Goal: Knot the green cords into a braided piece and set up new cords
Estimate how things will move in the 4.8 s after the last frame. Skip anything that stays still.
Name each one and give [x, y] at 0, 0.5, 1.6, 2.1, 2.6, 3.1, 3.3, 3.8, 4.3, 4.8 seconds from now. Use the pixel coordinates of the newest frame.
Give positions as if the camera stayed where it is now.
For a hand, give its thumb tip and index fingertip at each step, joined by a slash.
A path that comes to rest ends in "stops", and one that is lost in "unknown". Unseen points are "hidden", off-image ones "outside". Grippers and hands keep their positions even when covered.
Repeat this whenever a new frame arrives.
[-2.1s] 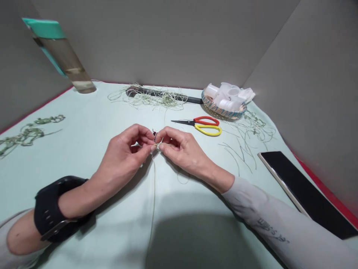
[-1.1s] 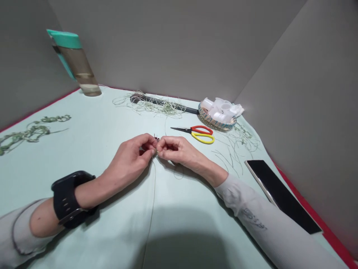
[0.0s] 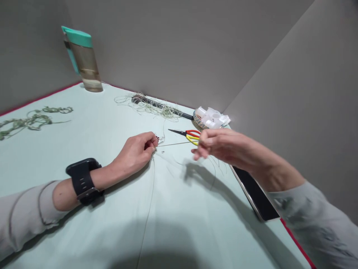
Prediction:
left hand: [157, 146]/[156, 149] [158, 147]/[156, 150] [157, 146]/[155, 147] [163, 152]/[152, 141] [165, 153]/[149, 154] [156, 157]/[144, 164] [154, 153]/[143, 164] [155, 153]/[148, 162] [163, 146]/[154, 150] [166, 140]/[156, 151]
right hand: [198, 144]/[208, 150] [216, 136]/[212, 136] [163, 145]/[165, 151] [161, 145]/[163, 152] [164, 140]/[164, 147] [167, 134]/[168, 140] [171, 130]/[172, 136] [178, 134]/[180, 139] [170, 153]/[171, 159] [169, 156]/[169, 164]

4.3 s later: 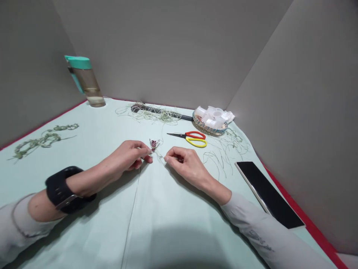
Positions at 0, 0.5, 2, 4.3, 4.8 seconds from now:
left hand: [158, 151]/[149, 156] [162, 145]/[153, 157] [157, 147]/[154, 146] unknown
right hand: [166, 158]/[167, 164] [166, 161]/[166, 170] [165, 164]/[169, 156] [165, 160]/[169, 151] [165, 166]/[168, 159]

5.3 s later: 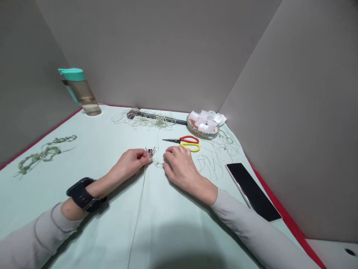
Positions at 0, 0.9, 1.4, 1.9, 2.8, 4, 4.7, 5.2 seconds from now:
right hand: [163, 163]/[164, 162] [150, 164]/[153, 159] [150, 164]/[153, 161] [153, 157]/[155, 154] [157, 150]/[163, 158] [167, 149]/[173, 151] [151, 166]/[152, 168] [153, 162]/[155, 163]

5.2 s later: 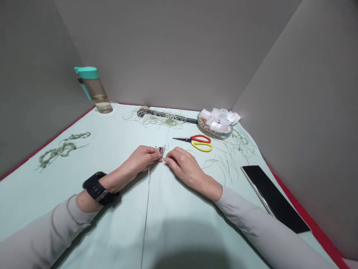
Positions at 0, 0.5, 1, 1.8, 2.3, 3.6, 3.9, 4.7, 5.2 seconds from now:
tangled bundle of green cord: [159, 117] [159, 117] [159, 117] [159, 117] [159, 117] [160, 120] [160, 120] [152, 122] [157, 121]
left hand: [165, 154]/[163, 156] [163, 153]/[160, 158] [163, 154]/[161, 161] [164, 153]/[157, 162] [156, 153]/[148, 159] [161, 114]/[160, 114] [158, 114]/[157, 116] [149, 119]/[146, 116] [162, 116]/[156, 120]
right hand: [164, 160]/[166, 162] [169, 157]/[169, 157] [170, 154]/[168, 159] [165, 169]/[166, 175] [175, 121]/[176, 116] [156, 110]/[158, 111] [159, 110]/[160, 110] [158, 120]/[157, 119] [158, 113]/[159, 114]

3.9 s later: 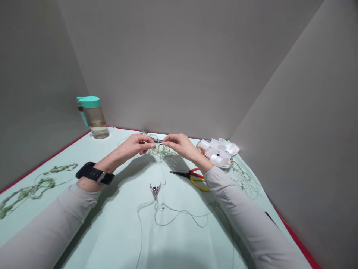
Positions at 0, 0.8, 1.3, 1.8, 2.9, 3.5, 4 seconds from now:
tangled bundle of green cord: [159, 149] [150, 151] [156, 152] [152, 150] [150, 144] [150, 135] [133, 147]
left hand: [158, 146]/[156, 147] [147, 149]/[144, 146] [161, 149]/[154, 153] [146, 136]/[146, 141] [142, 129]/[138, 131] [138, 124]/[137, 127] [140, 118]/[134, 128]
right hand: [158, 143]/[160, 141] [157, 154]/[156, 153] [158, 147]/[158, 149] [157, 145]/[160, 148] [155, 140]/[158, 135] [154, 113]/[153, 113] [129, 127]/[121, 131]

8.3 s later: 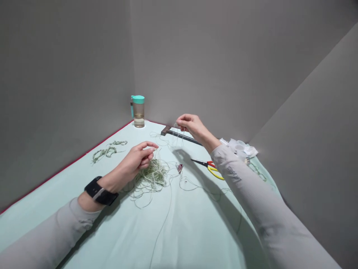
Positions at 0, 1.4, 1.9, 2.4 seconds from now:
tangled bundle of green cord: [151, 175] [154, 168] stops
left hand: [159, 146]/[160, 148] [155, 121]/[153, 126] unknown

